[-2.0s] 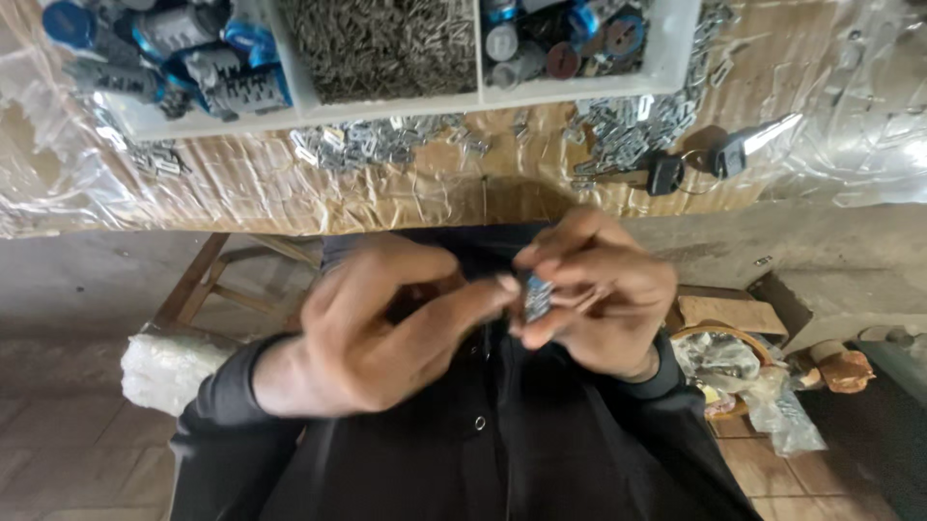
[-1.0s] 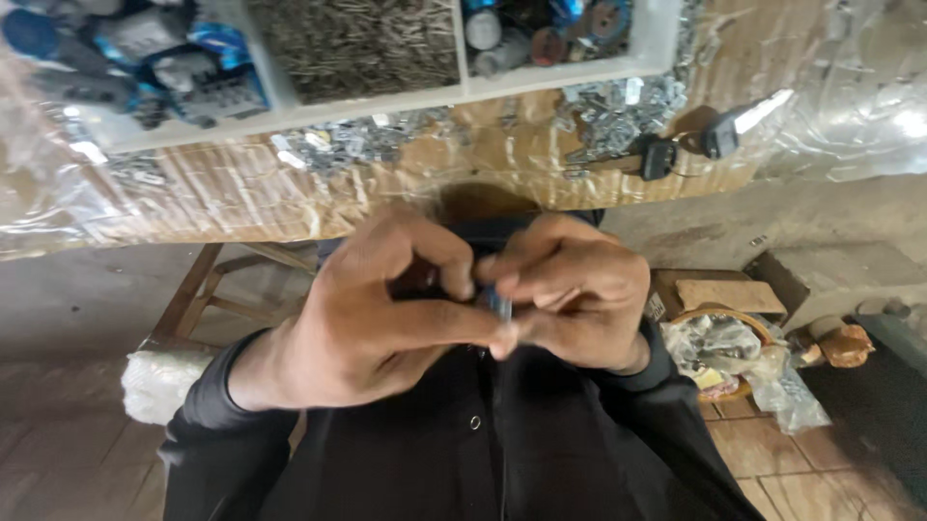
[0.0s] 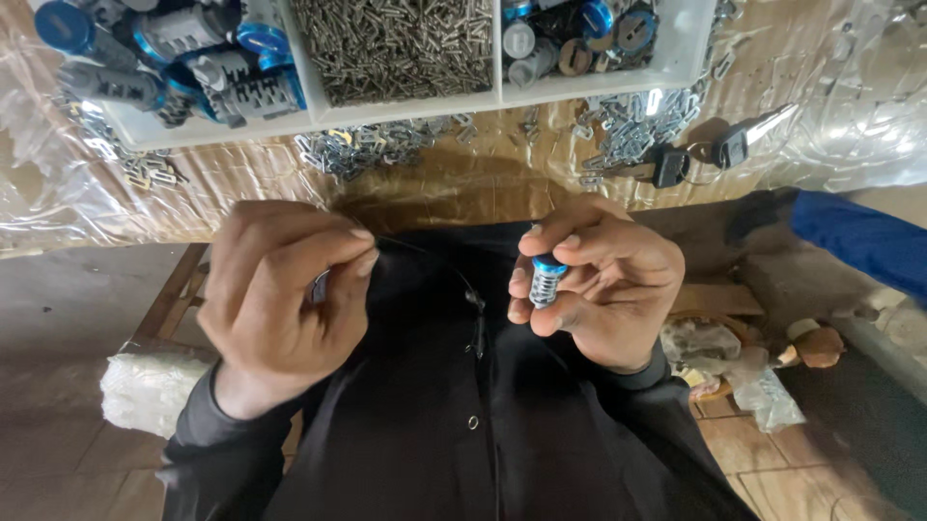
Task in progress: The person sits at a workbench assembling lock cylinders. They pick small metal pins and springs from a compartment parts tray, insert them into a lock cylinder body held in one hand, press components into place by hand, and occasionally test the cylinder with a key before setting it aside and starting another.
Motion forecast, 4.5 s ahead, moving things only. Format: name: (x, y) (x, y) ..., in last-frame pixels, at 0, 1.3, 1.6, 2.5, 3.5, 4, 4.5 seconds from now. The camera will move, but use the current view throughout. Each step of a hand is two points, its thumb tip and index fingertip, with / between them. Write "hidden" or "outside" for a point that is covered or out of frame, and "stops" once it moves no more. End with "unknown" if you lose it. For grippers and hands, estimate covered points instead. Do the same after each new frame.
blue-capped lock cylinder: (546, 281) (506, 271) (477, 290) (724, 241) (496, 262) hidden hidden
black-headed keys on a ring: (701, 156) (701, 156) (701, 156) hidden (398, 281) (483, 338) hidden
left hand: (373, 221)/(365, 225) (492, 303)/(484, 282) (471, 311)/(468, 295) (658, 215)/(668, 201) (391, 279)/(375, 256) (468, 354)/(510, 320) outside
right hand: (544, 318)/(558, 244) (502, 312)/(518, 252) (476, 320)/(487, 266) (731, 257)/(738, 231) (517, 259)/(510, 219) (479, 309)/(470, 242) (625, 6)/outside

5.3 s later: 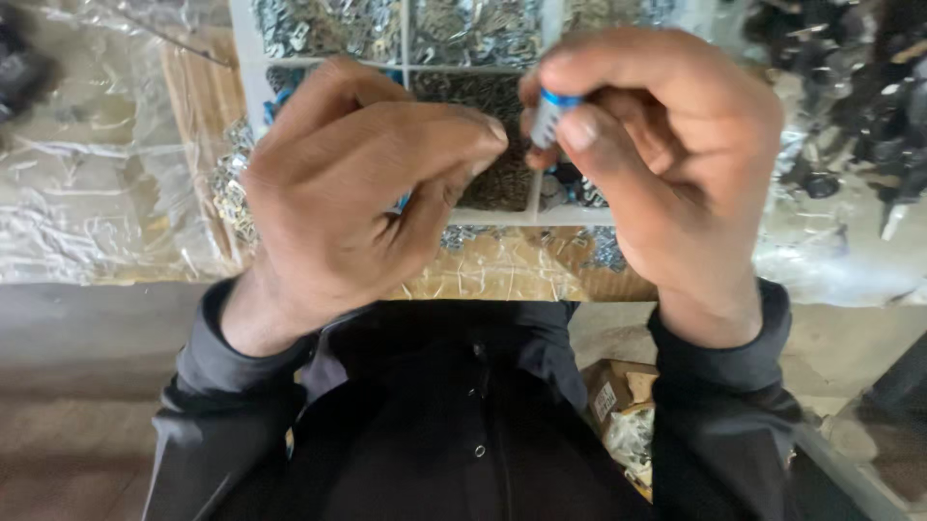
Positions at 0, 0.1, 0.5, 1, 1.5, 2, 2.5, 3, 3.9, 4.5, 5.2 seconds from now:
blue-capped lock cylinder: (550, 117) (547, 112) (540, 160) (534, 168) (576, 126) (549, 162) (539, 168) (540, 163) (538, 159) (534, 157) (581, 118)
left hand: (467, 141)/(477, 140) (485, 148)/(474, 136) (484, 156)/(484, 135) (507, 163)/(481, 135) (497, 166)/(485, 141) (503, 163)/(484, 132) (521, 162)/(478, 149) (485, 177)/(441, 145) (481, 157)/(431, 129) (486, 164)/(437, 155) (493, 129)/(490, 114)
right hand: (572, 108)/(568, 63) (557, 150)/(568, 82) (528, 194)/(556, 123) (539, 179)/(565, 145) (565, 162)/(610, 92) (543, 190)/(574, 132) (539, 189)/(557, 144) (532, 192)/(562, 124) (536, 196)/(560, 129) (530, 189)/(558, 127) (547, 150)/(602, 62)

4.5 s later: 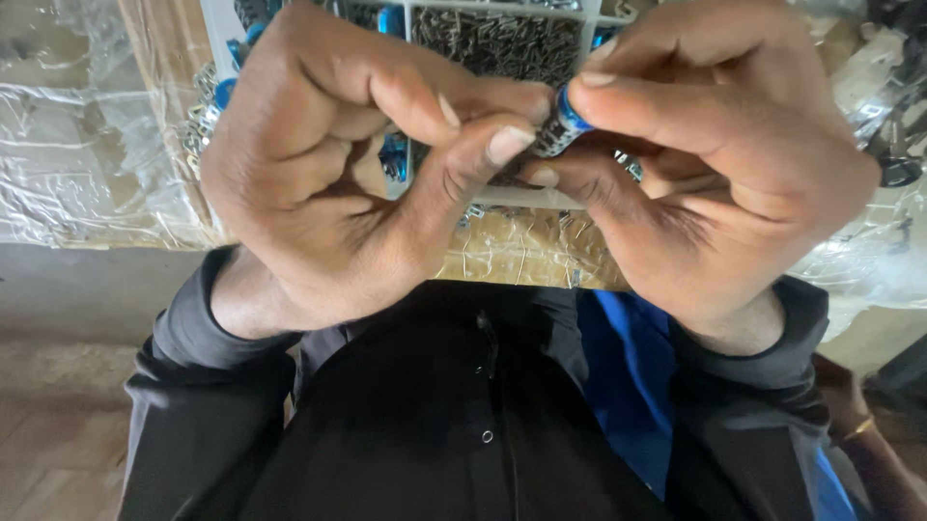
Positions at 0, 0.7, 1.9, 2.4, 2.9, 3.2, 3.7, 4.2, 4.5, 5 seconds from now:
blue-capped lock cylinder: (561, 123) (625, 76) (581, 130) (553, 161) (684, 264) (574, 318) (607, 316) (692, 311) (827, 330) (750, 340)
black-headed keys on a ring: hidden hidden hidden hidden hidden hidden hidden hidden (727, 279) (682, 243)
left hand: (502, 130)/(442, 118) (513, 86)/(510, 66) (516, 141)/(454, 105) (509, 174)/(463, 154) (385, 200)/(383, 191) (672, 188)/(678, 181) outside (449, 363)/(458, 342) (655, 290)/(704, 280) (524, 311)/(580, 279)
right hand: (552, 162)/(595, 86) (578, 115)/outside (557, 181)/(625, 106) (537, 168)/(582, 137) (646, 301)/(731, 258) (554, 336)/(598, 304) (583, 329)/(629, 304) (658, 327)/(716, 312) (772, 338)/(864, 325) (708, 356)/(785, 332)

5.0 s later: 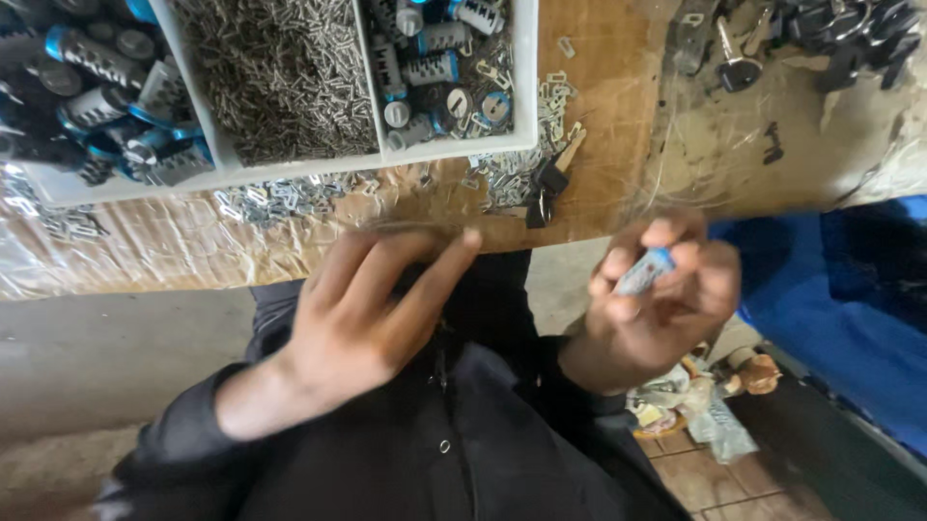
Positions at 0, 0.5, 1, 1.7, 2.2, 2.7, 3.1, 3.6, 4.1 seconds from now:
blue-capped lock cylinder: (645, 272) (580, 239) (557, 197) (436, 351) (407, 342) (382, 340) (406, 331) (415, 318) (393, 379)
left hand: (422, 289)/(458, 243) (402, 321)/(409, 280) (422, 328)/(411, 311) (319, 294)/(318, 286) (228, 290)/(205, 269) (210, 261)/(133, 215) (259, 284)/(188, 227) (301, 331)/(292, 332) (371, 381)/(356, 346)
right hand: (612, 297)/(673, 257) (567, 276)/(616, 217) (548, 237)/(591, 172) (434, 387)/(445, 332) (406, 378)/(411, 321) (378, 371)/(382, 320) (400, 365)/(409, 316) (405, 352)/(422, 293) (404, 388)/(388, 343)

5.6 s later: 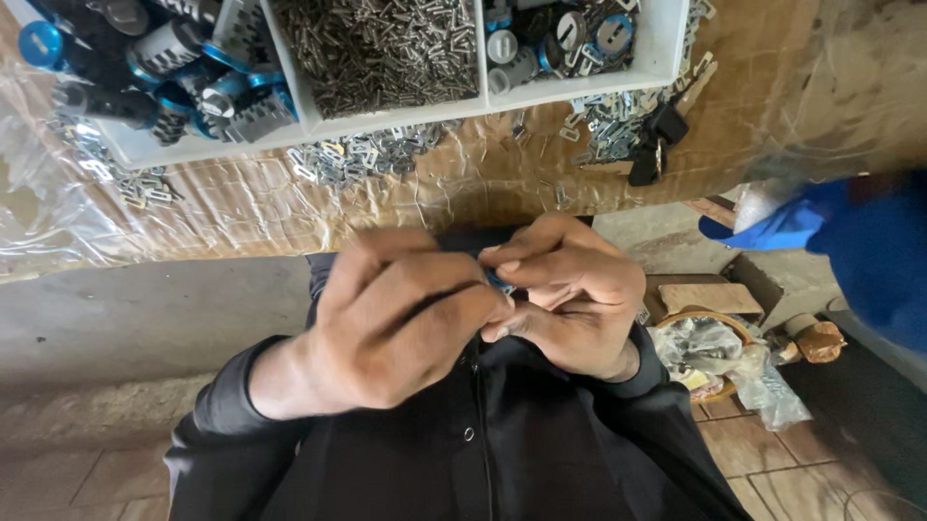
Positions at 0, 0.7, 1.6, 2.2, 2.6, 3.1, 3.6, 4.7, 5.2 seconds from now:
blue-capped lock cylinder: (500, 284) (578, 293) (474, 344) (530, 300) (518, 286) (518, 296) (580, 301) (526, 324) (598, 294)
left hand: (484, 302)/(484, 293) (520, 235)/(533, 219) (459, 345)/(455, 296) (456, 240)/(439, 181) (382, 218)/(393, 212) (486, 308)/(504, 302) (506, 231)/(533, 201) (518, 351)/(537, 299) (500, 261)/(506, 247)
right hand: (499, 311)/(502, 272) (565, 325)/(589, 270) (477, 368)/(471, 317) (522, 330)/(541, 275) (509, 318)/(527, 260) (518, 320)/(519, 276) (558, 322)/(593, 282) (528, 357)/(537, 301) (586, 325)/(613, 273)

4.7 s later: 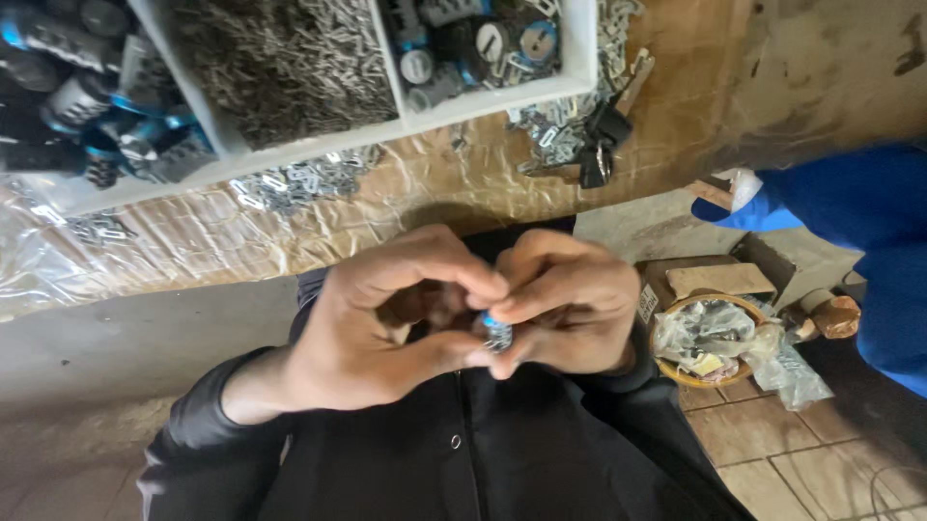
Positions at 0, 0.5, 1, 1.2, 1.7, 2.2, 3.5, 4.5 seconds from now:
blue-capped lock cylinder: (497, 331) (570, 296) (497, 293) (498, 290) (592, 304) (593, 269) hidden hidden
black-headed keys on a ring: (601, 143) (601, 143) (601, 143) (601, 143) (601, 143) (288, 404) hidden hidden
left hand: (488, 360)/(500, 308) (469, 269)/(471, 255) (468, 314)/(471, 312) (444, 307)/(444, 307) (520, 295)/(513, 265) (374, 322)/(362, 302) (169, 30)/(166, 56) (335, 35)/(285, 2)
right hand: (503, 364)/(506, 307) (560, 328)/(582, 274) (491, 328)/(508, 272) (498, 325)/(512, 262) (601, 333)/(607, 283) (583, 287)/(602, 272) outside outside

